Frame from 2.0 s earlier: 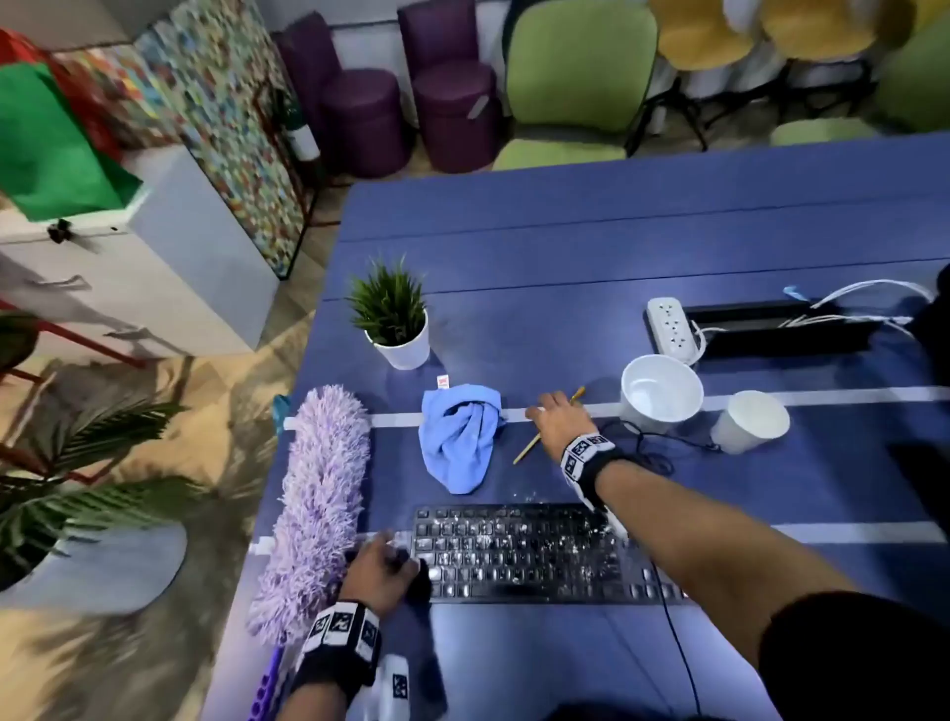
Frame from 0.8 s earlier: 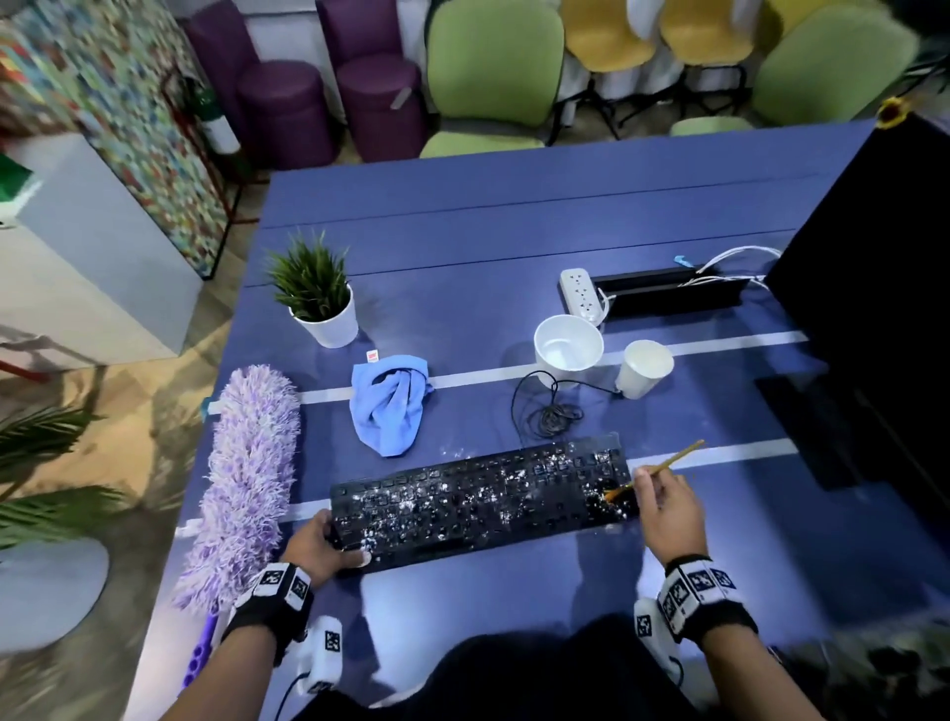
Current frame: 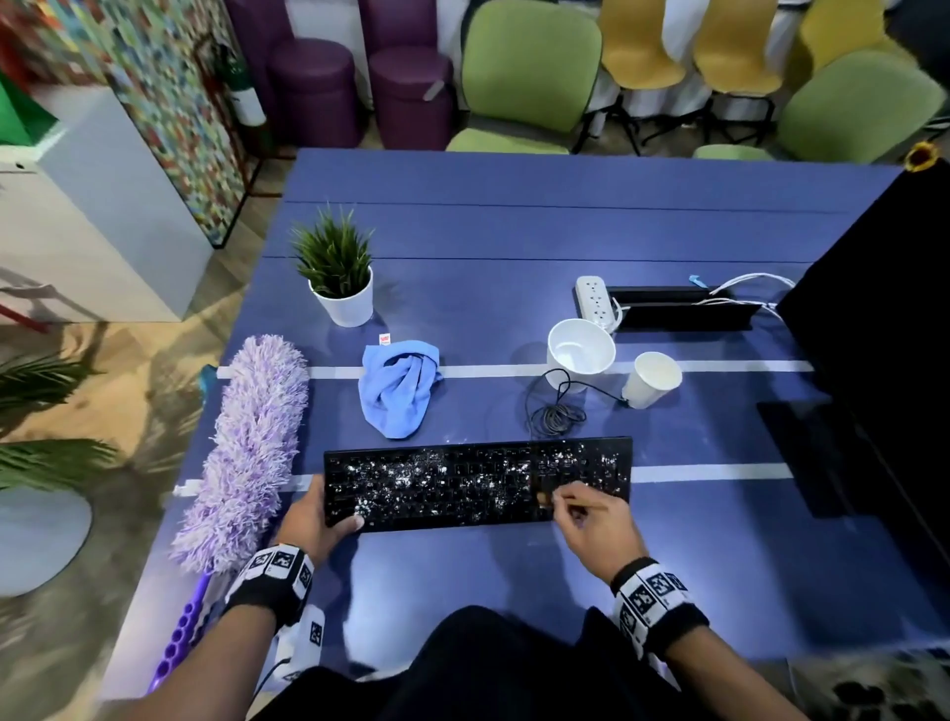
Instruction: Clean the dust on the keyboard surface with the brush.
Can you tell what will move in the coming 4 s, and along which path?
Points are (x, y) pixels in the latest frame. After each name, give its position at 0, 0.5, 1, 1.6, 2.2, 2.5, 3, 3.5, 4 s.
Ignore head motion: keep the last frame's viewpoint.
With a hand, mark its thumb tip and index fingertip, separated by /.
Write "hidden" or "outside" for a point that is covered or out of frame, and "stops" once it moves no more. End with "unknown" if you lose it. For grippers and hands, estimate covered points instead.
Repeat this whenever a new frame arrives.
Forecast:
small wooden paintbrush: (572, 504) (566, 504) (587, 501) (571, 506) (588, 479) (596, 479) (605, 488) (593, 471) (604, 469)
right hand: (557, 492)/(555, 500) (552, 497)/(548, 502) (574, 493)/(572, 500) (562, 503)/(555, 506) (578, 471)/(574, 469) (583, 472)/(578, 470) (593, 476)/(586, 484) (576, 463)/(571, 454) (592, 458)/(589, 453)

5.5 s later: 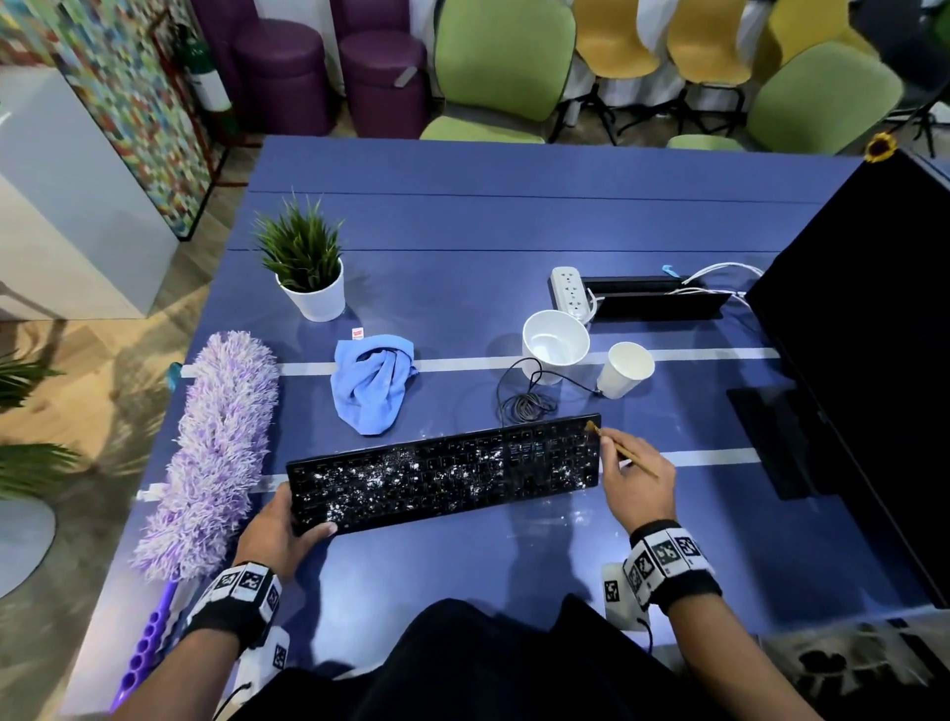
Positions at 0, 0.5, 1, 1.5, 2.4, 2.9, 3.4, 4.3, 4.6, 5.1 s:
small wooden paintbrush: (622, 450) (602, 463) (583, 472) (616, 445) (599, 472) (617, 474) (619, 468) (602, 474) (587, 486) (609, 482)
right hand: (608, 442)/(600, 437) (591, 457)/(585, 451) (567, 462)/(562, 457) (607, 435)/(603, 431) (589, 465)/(583, 458) (605, 466)/(599, 458) (607, 458)/(603, 452) (588, 470)/(582, 465) (572, 478)/(565, 473) (596, 473)/(590, 470)

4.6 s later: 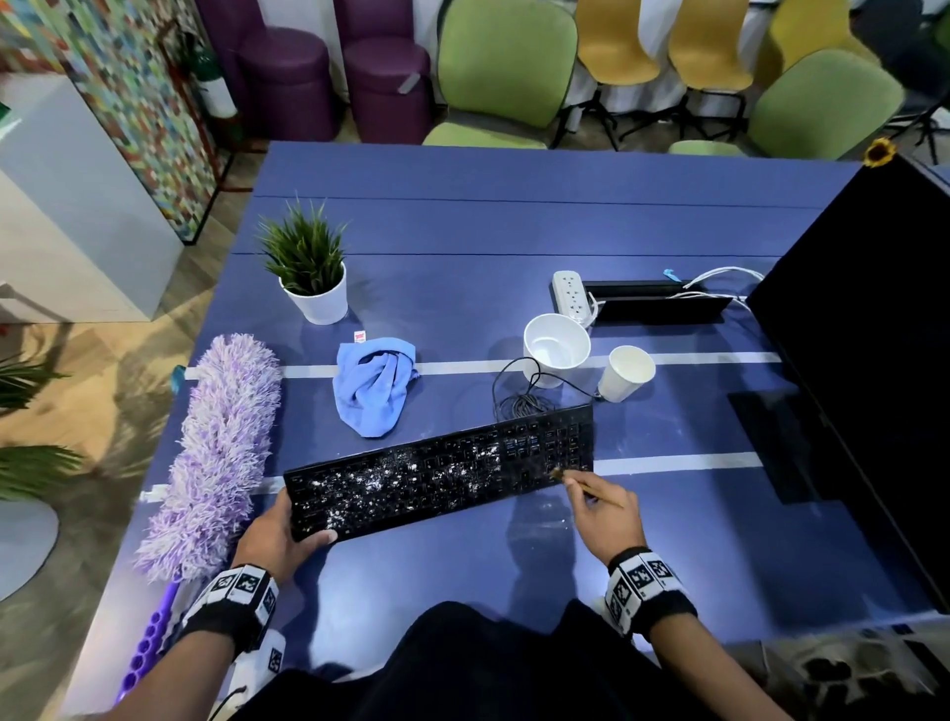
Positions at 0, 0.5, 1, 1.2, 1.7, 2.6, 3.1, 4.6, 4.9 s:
small wooden paintbrush: (588, 489) (610, 485) (602, 484) (597, 481) (585, 477) (606, 471) (591, 469) (554, 457) (551, 459)
right hand: (572, 481)/(566, 477) (596, 477)/(591, 473) (586, 476)/(578, 470) (584, 473)/(578, 470) (571, 472)/(566, 466) (591, 462)/(585, 456) (581, 465)/(573, 462) (539, 447)/(533, 439) (533, 452)/(526, 441)

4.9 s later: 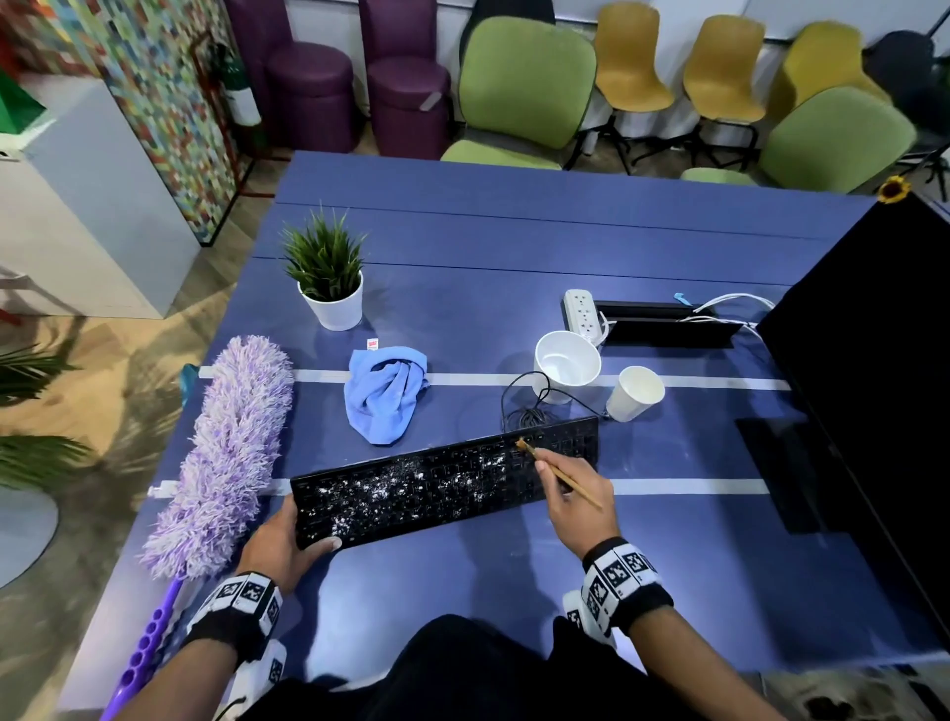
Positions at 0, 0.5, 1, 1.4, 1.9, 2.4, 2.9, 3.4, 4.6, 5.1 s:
small wooden paintbrush: (560, 474) (576, 474) (574, 461) (543, 467) (542, 476) (527, 475) (506, 480) (513, 496) (515, 504) (511, 506)
right hand: (542, 466)/(535, 456) (563, 466)/(557, 460) (556, 449)/(550, 441) (533, 458)/(528, 450) (531, 469)/(524, 463) (516, 468)/(509, 464) (496, 471)/(489, 463) (501, 490)/(490, 484) (501, 496)/(491, 489) (496, 500)/(483, 490)

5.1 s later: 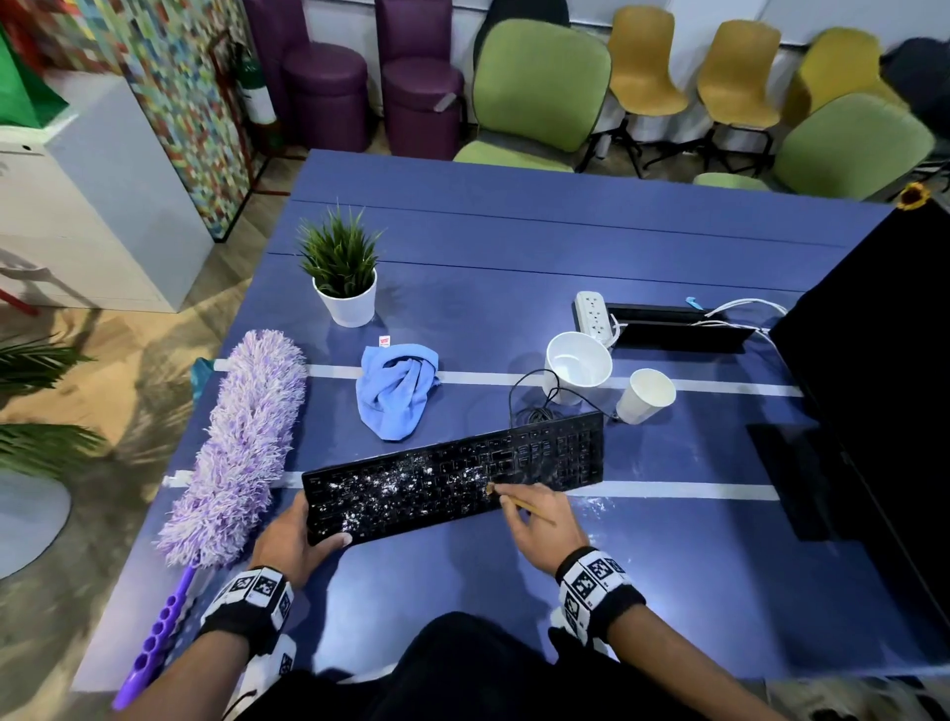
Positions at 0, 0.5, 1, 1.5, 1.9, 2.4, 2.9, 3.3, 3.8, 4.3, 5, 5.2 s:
small wooden paintbrush: (521, 504) (512, 512) (493, 516) (487, 520) (505, 492) (497, 498) (482, 504) (467, 508) (494, 507) (502, 504) (505, 496) (513, 480)
right hand: (506, 498)/(493, 487) (500, 505)/(487, 497) (483, 506)/(467, 497) (472, 516)/(458, 508) (494, 484)/(483, 484) (484, 493)/(478, 499) (470, 497)/(461, 489) (453, 500)/(445, 497) (484, 499)/(474, 493) (489, 494)/(479, 483) (489, 484)/(479, 474) (503, 470)/(493, 465)

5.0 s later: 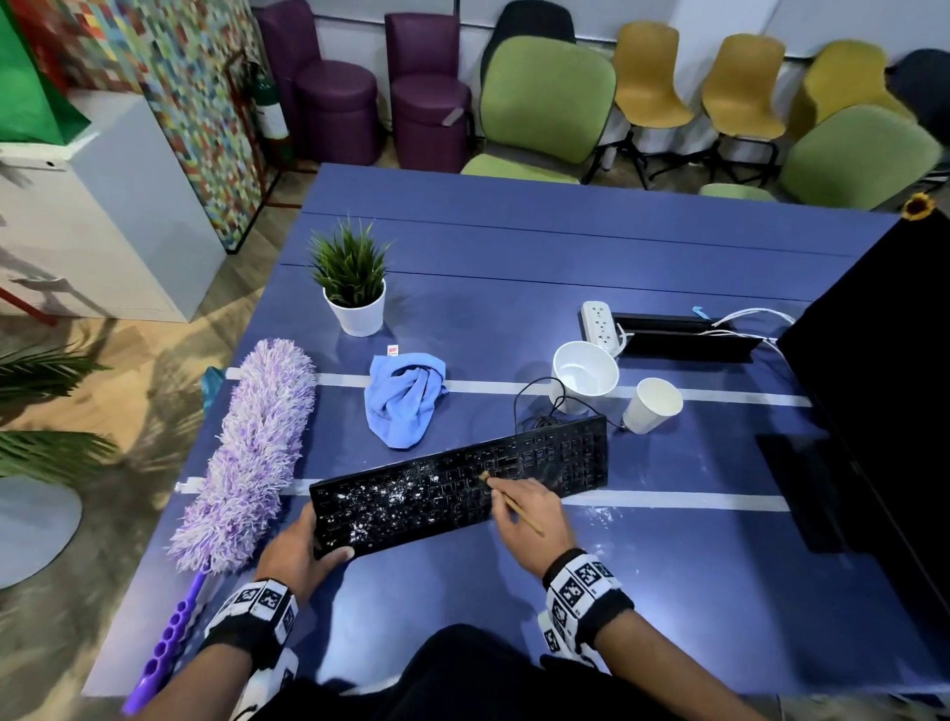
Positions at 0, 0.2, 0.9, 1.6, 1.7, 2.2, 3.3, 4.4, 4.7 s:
small wooden paintbrush: (512, 504) (520, 488) (536, 476) (554, 492) (549, 493) (535, 502) (583, 487) (575, 461) (571, 459)
right hand: (496, 492)/(486, 482) (510, 478)/(500, 473) (525, 465)/(518, 458) (539, 485)/(528, 473) (538, 487)/(527, 478) (524, 491)/(513, 481) (571, 477)/(562, 466) (558, 450)/(549, 440) (556, 447)/(547, 437)

